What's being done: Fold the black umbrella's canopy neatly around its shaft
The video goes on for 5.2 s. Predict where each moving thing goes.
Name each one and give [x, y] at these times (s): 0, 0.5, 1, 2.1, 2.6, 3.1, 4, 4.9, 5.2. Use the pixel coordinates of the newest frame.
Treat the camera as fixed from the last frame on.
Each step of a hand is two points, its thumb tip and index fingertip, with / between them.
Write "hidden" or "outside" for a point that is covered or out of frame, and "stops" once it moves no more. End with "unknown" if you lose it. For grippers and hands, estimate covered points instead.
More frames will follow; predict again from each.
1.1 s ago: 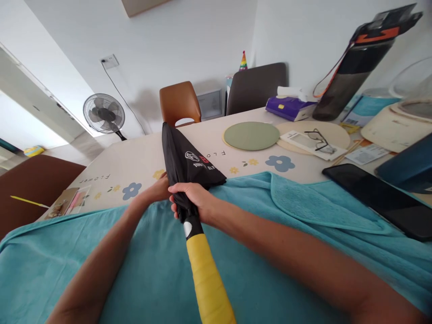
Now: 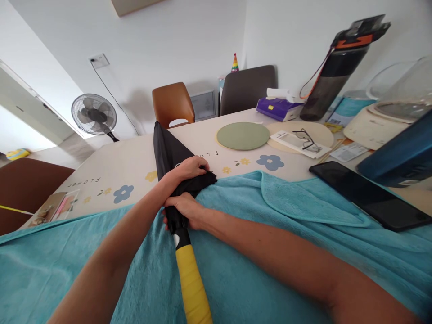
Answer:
black umbrella with yellow handle: [179, 187] [178, 189] [172, 181] [171, 174] [170, 172] [171, 174] [165, 188] [167, 193] [168, 191]
left hand: [204, 171]/[209, 173] [196, 154]/[200, 150] [121, 172]/[128, 168] [158, 181]/[158, 181] unknown
right hand: [165, 207]/[166, 204] [162, 205]/[166, 204] [163, 202]/[166, 205] [167, 185]/[163, 193] [163, 180]/[162, 190] [162, 188]/[163, 192] [155, 207]/[150, 217] [155, 208]/[158, 210] [156, 206]/[158, 209]

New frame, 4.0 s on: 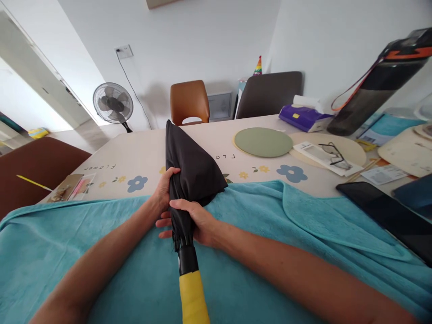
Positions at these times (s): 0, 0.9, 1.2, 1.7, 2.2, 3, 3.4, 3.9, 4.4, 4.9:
left hand: [180, 169]/[188, 174] [207, 168]/[218, 166] [217, 167]/[222, 170] [154, 177]/[163, 175] [130, 167]/[135, 172] [143, 192]/[149, 196] [161, 186]/[167, 186] [178, 194]/[182, 196] unknown
right hand: [173, 203]/[167, 212] [172, 204]/[174, 207] [173, 202]/[174, 205] [174, 202]/[173, 211] [173, 200]/[174, 207] [173, 202]/[178, 208] [173, 202]/[176, 209] [174, 195]/[162, 216] [170, 202]/[169, 212] [173, 200]/[175, 209]

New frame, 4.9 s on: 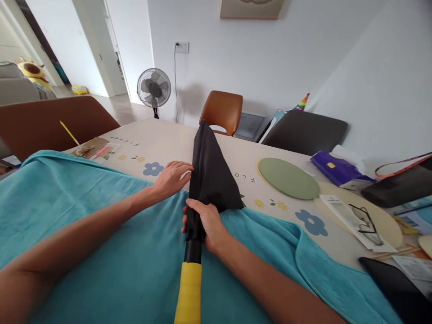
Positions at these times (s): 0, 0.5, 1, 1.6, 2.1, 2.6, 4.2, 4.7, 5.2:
left hand: [190, 173]/[196, 171] [233, 186]/[242, 191] [212, 155]/[223, 159] [167, 166]/[170, 166] [163, 158]/[163, 158] [178, 168]/[177, 173] [197, 188]/[200, 187] [207, 172]/[210, 177] [208, 170]/[212, 179]
right hand: [188, 200]/[186, 210] [190, 201]/[190, 208] [190, 201]/[188, 209] [197, 193]/[190, 206] [193, 196]/[193, 206] [192, 197]/[195, 207] [193, 198]/[192, 207] [186, 206]/[190, 210] [190, 202]/[193, 208]

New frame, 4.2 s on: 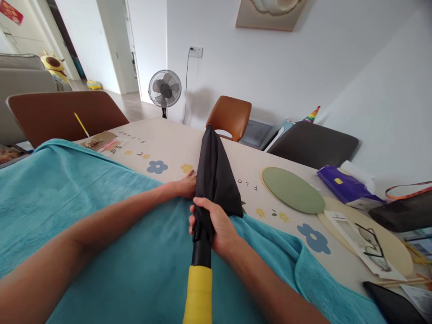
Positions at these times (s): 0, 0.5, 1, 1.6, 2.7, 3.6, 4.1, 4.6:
left hand: [199, 190]/[201, 189] [210, 175]/[212, 181] [212, 173]/[215, 182] [236, 188]/[249, 193] [177, 157]/[176, 156] [186, 175]/[188, 175] [205, 186]/[202, 188] unknown
right hand: [195, 199]/[193, 208] [187, 207]/[190, 211] [191, 203]/[193, 210] [194, 201]/[196, 206] [200, 193]/[196, 203] [201, 197]/[200, 206] [207, 192]/[201, 195] [202, 196]/[201, 201]

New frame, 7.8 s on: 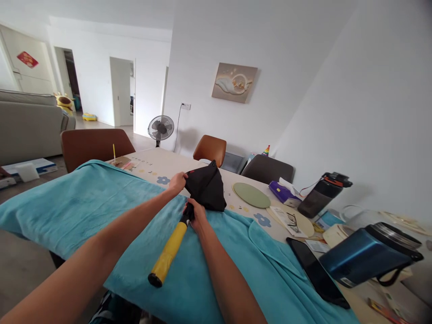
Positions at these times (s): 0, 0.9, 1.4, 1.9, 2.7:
left hand: [184, 178]/[189, 178] [167, 182]/[171, 179] [169, 186]/[172, 185] [187, 192]/[184, 192] [179, 180]/[179, 179]
right hand: [187, 199]/[187, 203] [195, 195]/[195, 200] [196, 196]/[196, 200] [196, 196]/[196, 200] [194, 198]/[193, 199]

